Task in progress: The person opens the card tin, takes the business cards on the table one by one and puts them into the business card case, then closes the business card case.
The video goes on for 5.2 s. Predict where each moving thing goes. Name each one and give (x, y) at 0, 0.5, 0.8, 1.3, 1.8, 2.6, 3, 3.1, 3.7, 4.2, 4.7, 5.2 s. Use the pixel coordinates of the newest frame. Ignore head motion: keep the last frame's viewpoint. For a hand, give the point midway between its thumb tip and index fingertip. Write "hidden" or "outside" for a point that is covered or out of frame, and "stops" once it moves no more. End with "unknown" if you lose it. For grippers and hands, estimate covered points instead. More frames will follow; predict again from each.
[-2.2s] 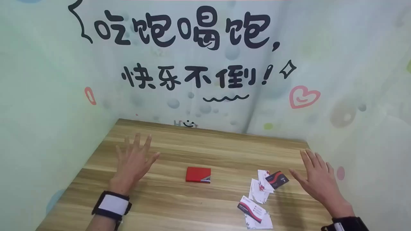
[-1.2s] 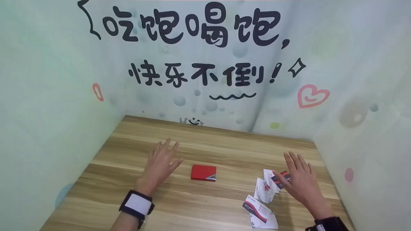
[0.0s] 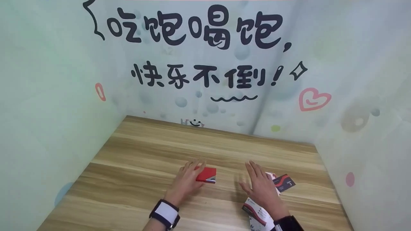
left hand: (204, 167) (204, 171) (204, 172) (204, 173) (202, 171) (202, 170) (202, 164) (201, 161) (198, 156) (199, 160) (200, 164) (200, 164)
right hand: (242, 168) (228, 172) (220, 175) (214, 181) (211, 184) stops

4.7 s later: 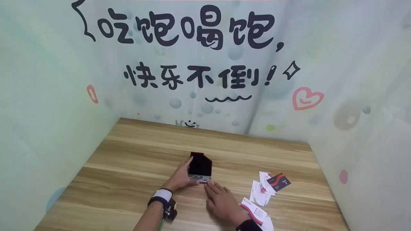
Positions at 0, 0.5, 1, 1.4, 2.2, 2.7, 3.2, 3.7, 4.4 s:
black business card with red wave: (279, 182) (279, 182) (279, 182) (279, 182) (279, 178) (280, 177) (278, 177) (274, 177) (246, 166)
right hand: (205, 187) (205, 187) (219, 175) (246, 171) (278, 176) (279, 179) (276, 181) (275, 181) (252, 168)

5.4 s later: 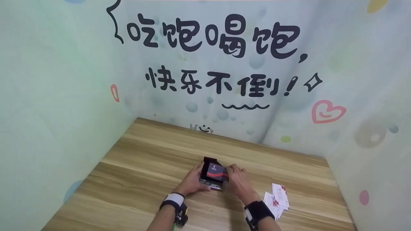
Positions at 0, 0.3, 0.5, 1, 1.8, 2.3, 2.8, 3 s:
black business card with red wave: (218, 172) (214, 171) (213, 174) (211, 173) (207, 176) stops
right hand: (226, 169) (223, 169) (222, 170) (220, 170) (212, 175) (212, 179) stops

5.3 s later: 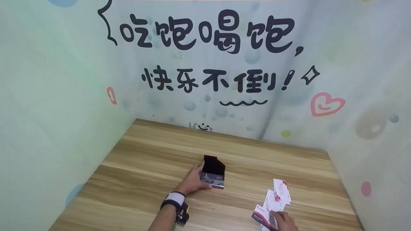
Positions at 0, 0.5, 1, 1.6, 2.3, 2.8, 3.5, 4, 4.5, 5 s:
white business card with red and black wave: hidden hidden (261, 219) (254, 206) (245, 184) (233, 174) (219, 167) (210, 169) (209, 173) (210, 175)

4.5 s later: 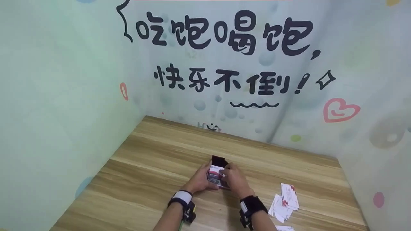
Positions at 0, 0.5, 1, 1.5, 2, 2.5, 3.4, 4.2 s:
right hand: (220, 170) (220, 173) (220, 178) (222, 178) (236, 172) (272, 179) (284, 189) (286, 189)

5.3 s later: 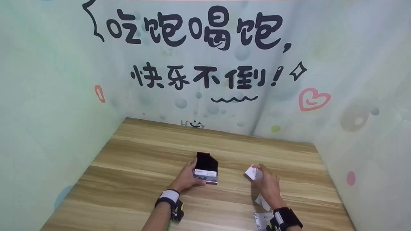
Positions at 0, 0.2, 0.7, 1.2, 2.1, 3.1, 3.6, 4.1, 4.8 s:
white business card with red flowers: (254, 173) (248, 172) (235, 169) (221, 168) (204, 168) (200, 169) (199, 170) stops
right hand: (257, 169) (251, 168) (238, 163) (224, 162) (207, 162) (201, 167) (201, 170) (201, 172) (202, 175)

